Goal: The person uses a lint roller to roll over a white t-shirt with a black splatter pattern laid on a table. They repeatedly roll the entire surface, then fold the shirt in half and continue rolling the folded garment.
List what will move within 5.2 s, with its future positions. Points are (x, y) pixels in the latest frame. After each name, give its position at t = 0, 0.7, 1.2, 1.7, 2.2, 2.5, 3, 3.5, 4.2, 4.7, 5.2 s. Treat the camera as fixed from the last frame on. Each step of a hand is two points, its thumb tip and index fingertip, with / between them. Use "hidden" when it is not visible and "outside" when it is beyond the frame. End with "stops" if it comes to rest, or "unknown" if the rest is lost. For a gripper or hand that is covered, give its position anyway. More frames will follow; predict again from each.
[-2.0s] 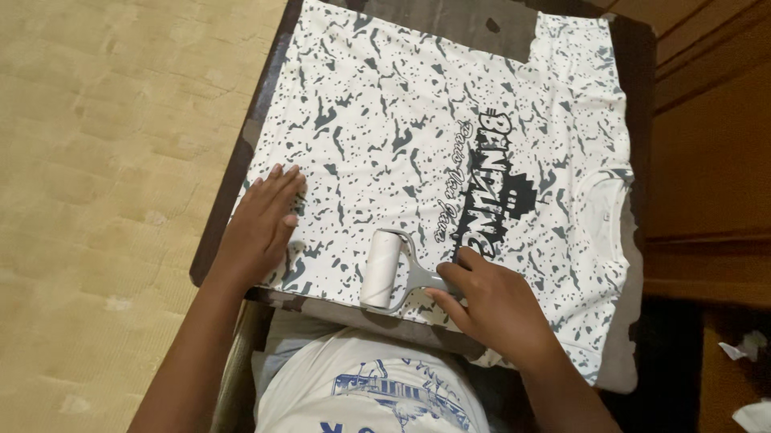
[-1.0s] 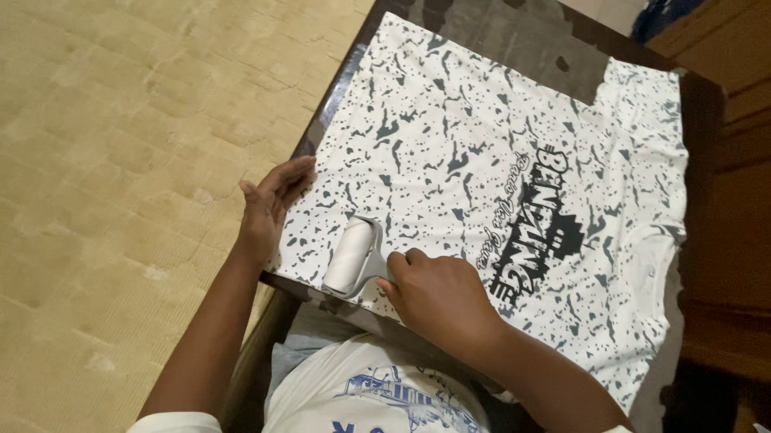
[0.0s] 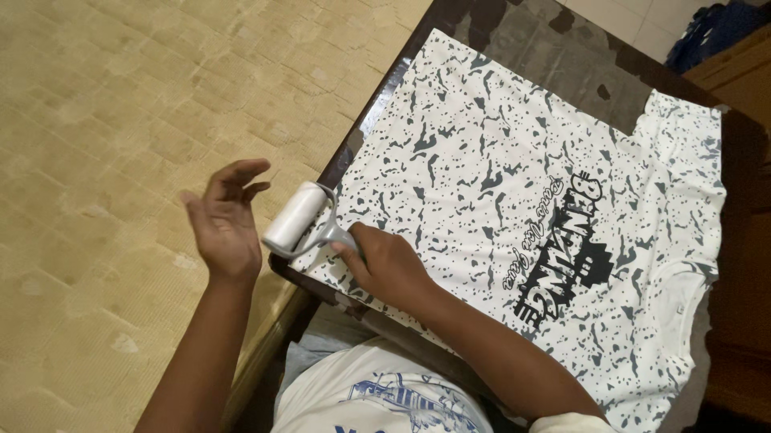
gray-handled white lint roller: (317, 225) (428, 222) (380, 208) (351, 194) (410, 161) (452, 198) (428, 196) (383, 174) (404, 140) (450, 170) (397, 143)
left hand: (178, 193)/(248, 166) (317, 188)/(338, 164) (286, 190)/(315, 162) (282, 195)/(312, 163) (341, 203)/(355, 191) (370, 222)/(373, 207) (347, 200)/(347, 174) (354, 211)/(348, 173) (379, 232)/(384, 202) (385, 193)/(383, 162) (368, 182)/(353, 141)
right hand: (337, 245)/(356, 248) (438, 242)/(464, 251) (391, 228)/(411, 227) (368, 215)/(381, 207) (435, 189)/(443, 190) (464, 215)/(490, 225) (438, 217)/(459, 218) (395, 197)/(413, 197) (427, 168)/(429, 168) (465, 187)/(478, 179) (404, 162)/(422, 164)

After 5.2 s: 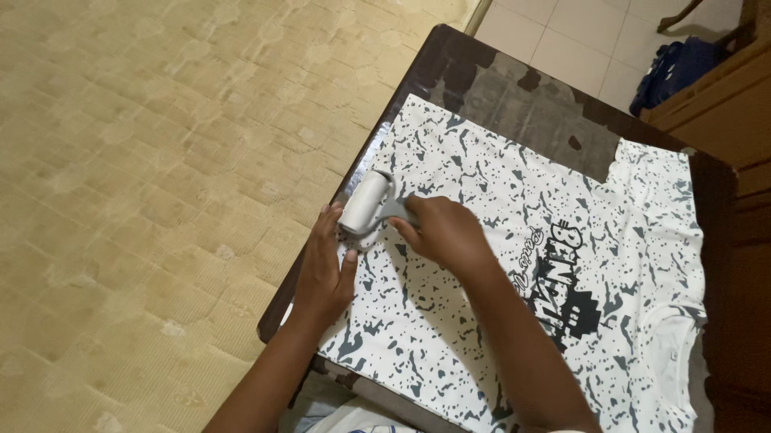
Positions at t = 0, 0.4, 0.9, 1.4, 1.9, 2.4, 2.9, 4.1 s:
gray-handled white lint roller: (379, 206) (343, 193) (463, 211) (419, 200) (363, 172) (434, 168) (456, 187) (480, 175)
left hand: (353, 248)/(337, 209) (367, 268)/(373, 254) (378, 263)/(377, 241) (367, 218)/(354, 183) (376, 243)/(367, 199) (396, 258)/(399, 225) (413, 218)/(398, 177) (405, 233)/(407, 197)
right hand: (388, 225)/(406, 224) (357, 208)/(371, 212) (478, 228)/(492, 220) (432, 220)/(444, 218) (374, 192)/(385, 188) (453, 186)/(460, 183) (471, 204)/(481, 201) (490, 188)/(505, 180)

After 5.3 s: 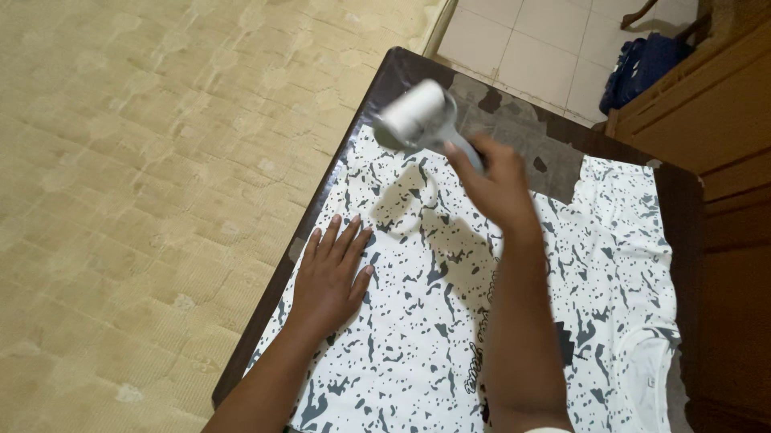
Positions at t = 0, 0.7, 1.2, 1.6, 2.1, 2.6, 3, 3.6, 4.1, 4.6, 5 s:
gray-handled white lint roller: (431, 125) (391, 144) (422, 113) (419, 130) (505, 250) (606, 270) (679, 260) (741, 210) (722, 209) (723, 213) (756, 219)
left hand: (369, 268)/(368, 228) (369, 269)/(367, 229) (369, 267)/(368, 226) (371, 266)/(368, 228) (399, 297)/(410, 263) (481, 331)/(501, 294) (519, 325)/(529, 284) (564, 306)/(575, 264) (568, 309)/(577, 265) (568, 309)/(581, 266) (557, 312)/(572, 269)
right hand: (449, 152)/(456, 156) (398, 165)/(413, 165) (427, 139)/(433, 137) (427, 156)/(436, 151) (514, 266)/(516, 263) (600, 286)/(601, 289) (664, 282)/(653, 288) (708, 234)/(721, 228) (695, 234)/(706, 227) (694, 238)/(704, 232) (701, 232)/(725, 221)

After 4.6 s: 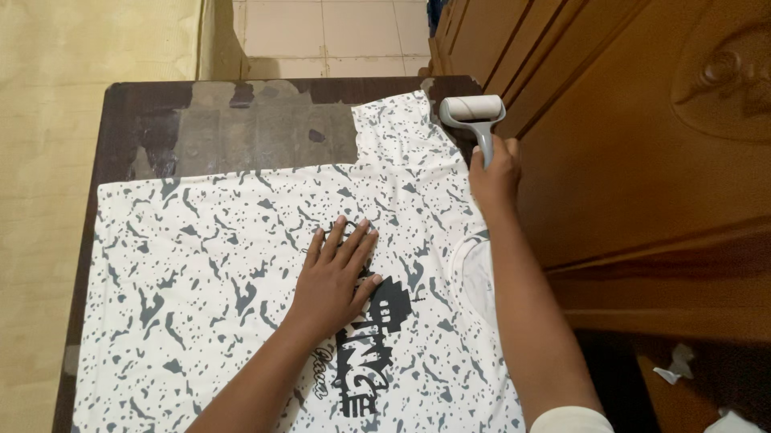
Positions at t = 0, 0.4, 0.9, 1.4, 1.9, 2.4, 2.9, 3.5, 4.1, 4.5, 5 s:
white t-shirt with black splatter pattern: (301, 307) (301, 307) (301, 307) (317, 295) (312, 303) (300, 308) (285, 332) outside (339, 354) (323, 342) (329, 336)
left hand: (381, 278)/(374, 232) (374, 284)/(370, 237) (329, 377)/(333, 326) outside/(309, 429) outside outside outside outside (87, 265)/(93, 264) (164, 265)/(137, 245) (231, 282)/(209, 247)
right hand: (478, 152)/(484, 142) (457, 151)/(468, 133) (366, 428)/(372, 408) outside outside (565, 347)/(574, 337) (632, 343)/(552, 319) (682, 200)/(596, 179) (510, 178)/(494, 179) (430, 203)/(472, 166) (378, 237)/(394, 205)

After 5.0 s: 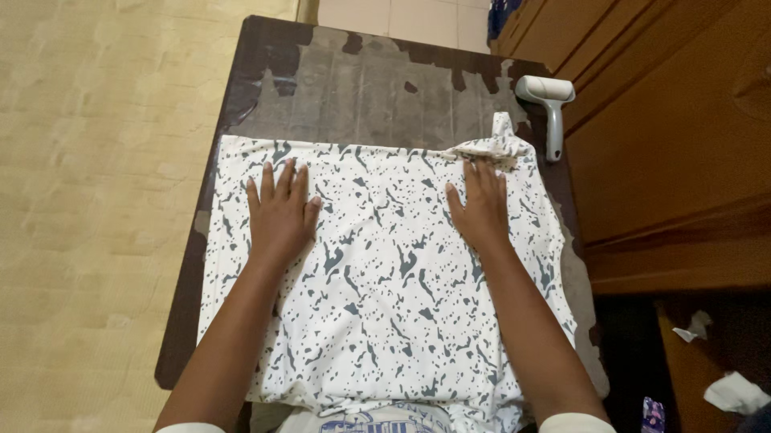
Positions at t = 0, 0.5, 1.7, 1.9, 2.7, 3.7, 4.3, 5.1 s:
white t-shirt with black splatter pattern: (385, 267) (383, 269) (377, 256) (385, 258) (395, 259) (396, 263) (410, 276) (412, 272)
left hand: (319, 199)/(306, 166) (381, 208)/(379, 183) (386, 182)/(379, 169) (378, 207)/(378, 187) (359, 394)/(368, 350) (307, 309)/(290, 274) (296, 325)/(278, 284) (239, 323)/(213, 320)
right hand: (449, 186)/(467, 161) (450, 165)/(465, 143) (449, 152)/(455, 135) (433, 185)/(433, 170) (417, 388)/(423, 376) (561, 329)/(576, 336) (620, 352)/(625, 357) (440, 347)/(447, 340)

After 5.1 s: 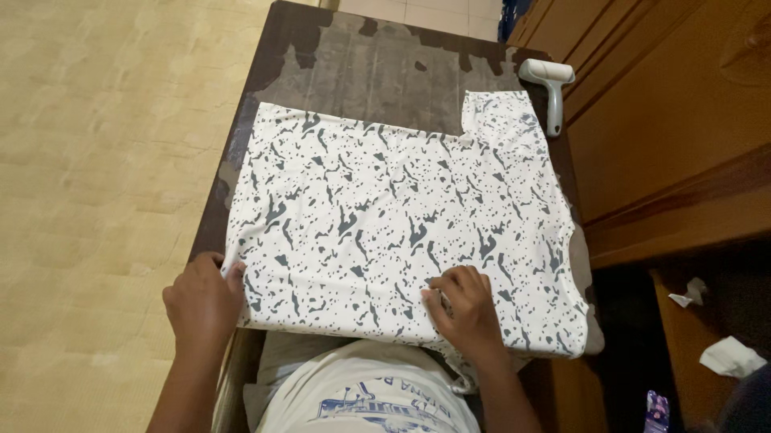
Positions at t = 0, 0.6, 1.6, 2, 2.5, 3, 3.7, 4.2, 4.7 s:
gray-handled white lint roller: (551, 85) (551, 85) (551, 85) (551, 85) (551, 85) (531, 89) (524, 101) (473, 122) (475, 124)
white t-shirt with black splatter pattern: (404, 229) (396, 229) (398, 250) (386, 249) (364, 250) (362, 230) stops
left hand: (241, 266)/(218, 261) (226, 261)/(209, 270) (283, 268)/(272, 252) (382, 215)/(374, 189) (425, 197)/(435, 169) (448, 167)/(452, 142) (437, 138)/(442, 113) (431, 137)/(441, 109) (433, 131)/(441, 104)
right hand: (427, 295)/(433, 290) (565, 307)/(594, 313) (509, 289)/(520, 278) (439, 200)/(450, 183) (449, 140)/(457, 127) (510, 126)/(519, 120) (554, 91)/(564, 94) (473, 132)/(494, 125) (477, 133)/(482, 129)

